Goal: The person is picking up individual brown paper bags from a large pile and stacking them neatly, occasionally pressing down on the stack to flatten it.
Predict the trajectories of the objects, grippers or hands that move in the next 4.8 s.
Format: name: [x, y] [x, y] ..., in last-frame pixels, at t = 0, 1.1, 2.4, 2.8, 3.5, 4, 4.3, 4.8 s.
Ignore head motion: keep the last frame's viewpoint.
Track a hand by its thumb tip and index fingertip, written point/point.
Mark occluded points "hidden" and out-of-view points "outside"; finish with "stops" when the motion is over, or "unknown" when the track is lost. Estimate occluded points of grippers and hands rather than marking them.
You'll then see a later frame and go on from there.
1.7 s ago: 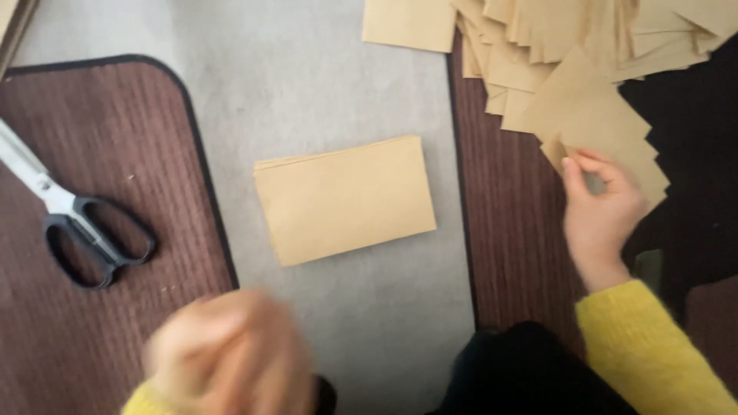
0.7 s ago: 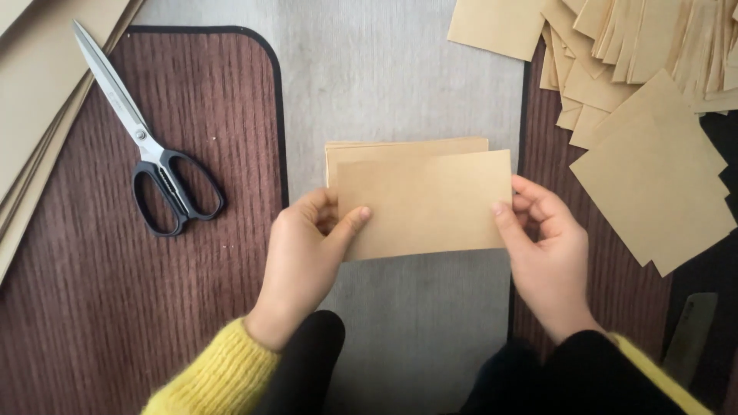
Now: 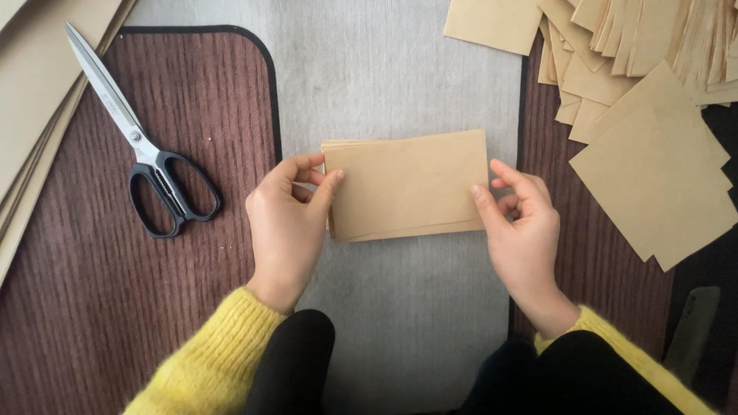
brown paper bag: [643, 178] [643, 178] [643, 178] [643, 178] [655, 179] [473, 220] [419, 202] [410, 198]
left hand: [338, 175]/[321, 160] [366, 255]/[315, 186] [375, 242]/[400, 132] [379, 265]/[390, 133] [454, 292]/[461, 264] [394, 224]/[405, 222] [349, 214]/[348, 208] [345, 218]/[334, 201]
right hand: [477, 192]/[493, 165] [452, 239]/[489, 192] [437, 247]/[427, 135] [431, 272]/[453, 135] [591, 191]/[587, 187] [424, 273]/[433, 249] [491, 215]/[515, 186] [487, 215]/[492, 188]

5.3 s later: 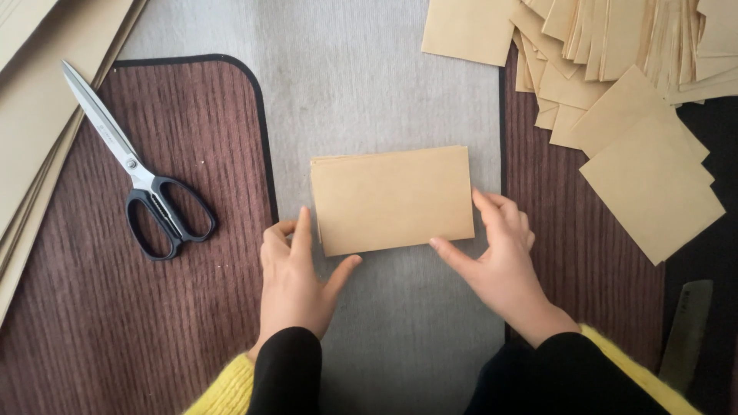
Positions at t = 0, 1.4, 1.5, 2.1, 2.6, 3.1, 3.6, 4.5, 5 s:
brown paper bag: [652, 191] [649, 189] [649, 189] [424, 222] [407, 205] [396, 202] stops
left hand: [353, 260]/[302, 208] [377, 259]/[368, 218] [389, 265]/[392, 242] [372, 242]/[387, 255] [337, 234]/[333, 213] [350, 251]/[298, 201] [352, 256]/[310, 202] [326, 268]/[298, 205] [328, 253]/[299, 186]
right hand: [436, 245]/[467, 188] [590, 189]/[584, 194] [596, 187]/[594, 192] [460, 252]/[476, 221] [470, 229]/[481, 202] [443, 246]/[476, 192] [435, 246]/[467, 191] [523, 234]/[539, 180] [600, 175]/[603, 165]

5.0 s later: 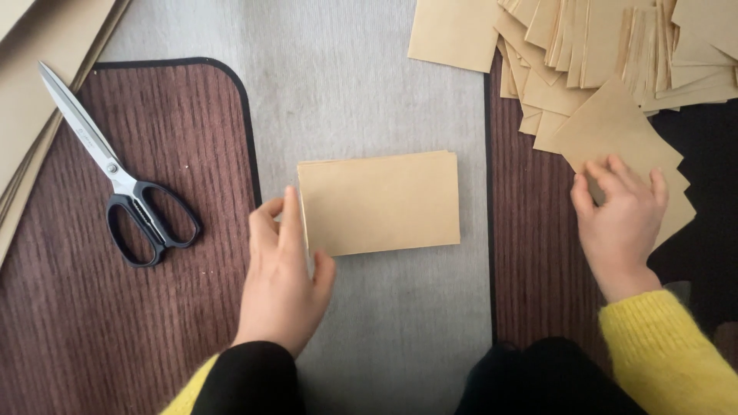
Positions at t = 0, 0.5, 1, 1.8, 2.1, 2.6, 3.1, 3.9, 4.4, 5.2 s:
brown paper bag: [630, 187] [482, 198] [418, 210] [383, 199] [383, 201] [383, 201] [383, 201] [383, 201] [383, 201] hidden
brown paper bag: hidden [625, 161] [625, 161] [625, 161] [625, 161] [625, 161] [625, 161] [602, 178] [406, 222] [385, 207]
left hand: [317, 256]/[288, 188] [386, 241]/[407, 249] [350, 238]/[359, 230] [342, 267]/[289, 208] [340, 263]/[296, 208] [340, 261]/[299, 212] [319, 264]/[273, 205] [320, 263]/[299, 205] [348, 231]/[361, 237] [343, 259]/[302, 209]
right hand: [583, 177]/[586, 168] [472, 217]/[472, 233] [452, 236]/[480, 199] [420, 261]/[465, 195] [425, 247]/[461, 198] [432, 245]/[464, 199] [548, 178]/[581, 150] [538, 187]/[542, 173] [365, 288]/[371, 250] [429, 250]/[463, 194]

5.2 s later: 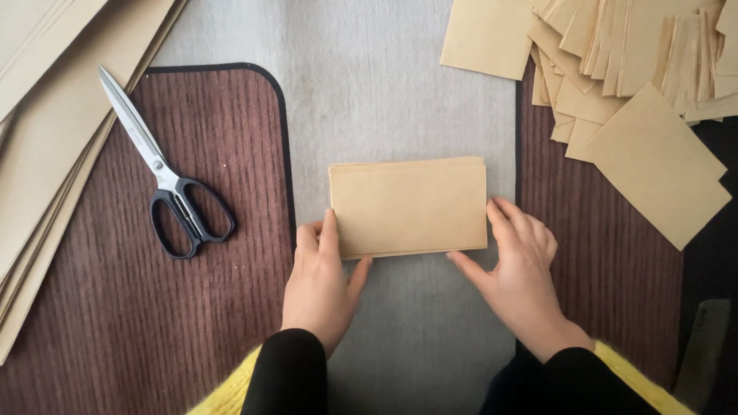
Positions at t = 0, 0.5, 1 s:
left hand: [366, 260]/[328, 211] [395, 274]/[397, 160] [394, 262]/[400, 153]
right hand: [452, 256]/[487, 201] [429, 270]/[434, 161] [430, 261]/[427, 155]

